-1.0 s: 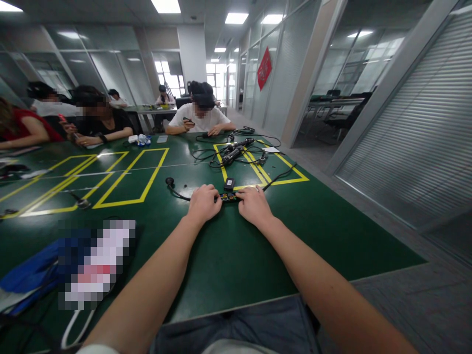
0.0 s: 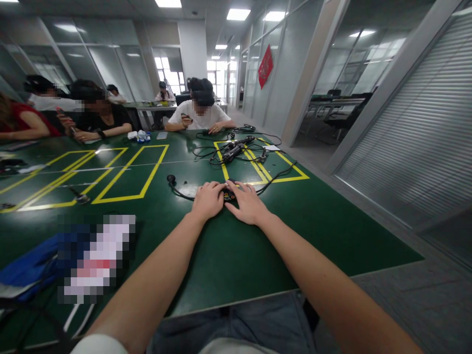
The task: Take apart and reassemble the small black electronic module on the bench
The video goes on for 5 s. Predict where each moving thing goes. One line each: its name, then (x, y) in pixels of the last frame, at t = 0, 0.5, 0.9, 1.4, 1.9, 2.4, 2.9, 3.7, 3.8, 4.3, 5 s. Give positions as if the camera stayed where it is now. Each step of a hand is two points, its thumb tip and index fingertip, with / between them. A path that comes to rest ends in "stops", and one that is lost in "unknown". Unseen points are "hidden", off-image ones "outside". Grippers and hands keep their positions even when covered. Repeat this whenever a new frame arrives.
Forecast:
black module cover with white label: (229, 184) (229, 187) (229, 188) (227, 184) (234, 187) (236, 192) (236, 194) (234, 194) (235, 195) (235, 192) (238, 192)
left hand: (221, 192)/(226, 186) (213, 191)/(220, 185) (213, 191)/(220, 185) (220, 189)/(222, 180) (227, 191)/(229, 185) (228, 200)/(234, 191) (229, 199)/(235, 193) (229, 199)/(236, 192) (230, 199)/(236, 192) (230, 196)/(234, 193) (232, 196)/(236, 191)
right hand: (226, 203)/(225, 181) (229, 198)/(235, 178) (233, 197)/(235, 178) (237, 200)/(235, 180) (242, 198)/(238, 179) (249, 195)/(240, 189) (245, 198)/(236, 192) (233, 201)/(231, 188) (233, 201)/(231, 189) (242, 194)/(233, 188) (246, 196)/(233, 189)

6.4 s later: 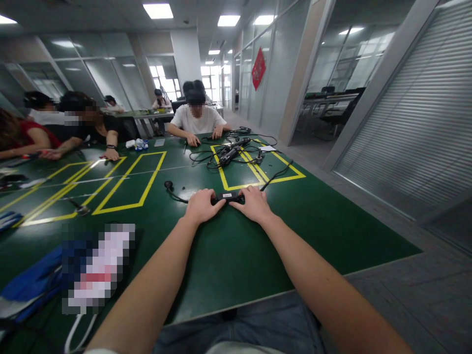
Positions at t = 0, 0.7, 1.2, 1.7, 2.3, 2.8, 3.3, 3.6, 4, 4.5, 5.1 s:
black module cover with white label: (228, 197) (229, 193) (226, 185) stops
right hand: (230, 201)/(237, 197) (230, 203)/(237, 200) (232, 202)/(239, 198) (234, 201)/(240, 199) (240, 194)/(238, 191) (242, 194)/(237, 191) (242, 192)/(236, 191) (242, 191)/(235, 191) (241, 192)/(234, 193) (241, 195)/(234, 196) (238, 201)/(237, 199)

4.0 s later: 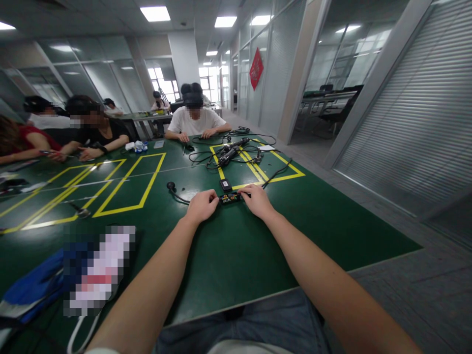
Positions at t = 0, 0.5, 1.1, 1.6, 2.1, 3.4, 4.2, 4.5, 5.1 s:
left hand: (217, 198)/(218, 202) (217, 198)/(220, 198) (225, 200)/(224, 204) (227, 200)/(226, 204) (214, 201)/(220, 196) (219, 201)/(223, 201) (213, 202)/(220, 195) (214, 202)/(222, 199) (217, 201)/(223, 200)
right hand: (241, 192)/(234, 193) (241, 195)/(234, 196) (238, 201)/(237, 199) (238, 202)/(238, 199) (242, 201)/(238, 193) stops

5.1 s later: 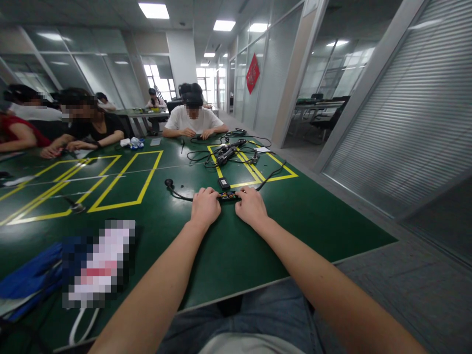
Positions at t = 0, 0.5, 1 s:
right hand: (240, 202)/(234, 197) (240, 203)/(234, 196) (233, 192)/(233, 195)

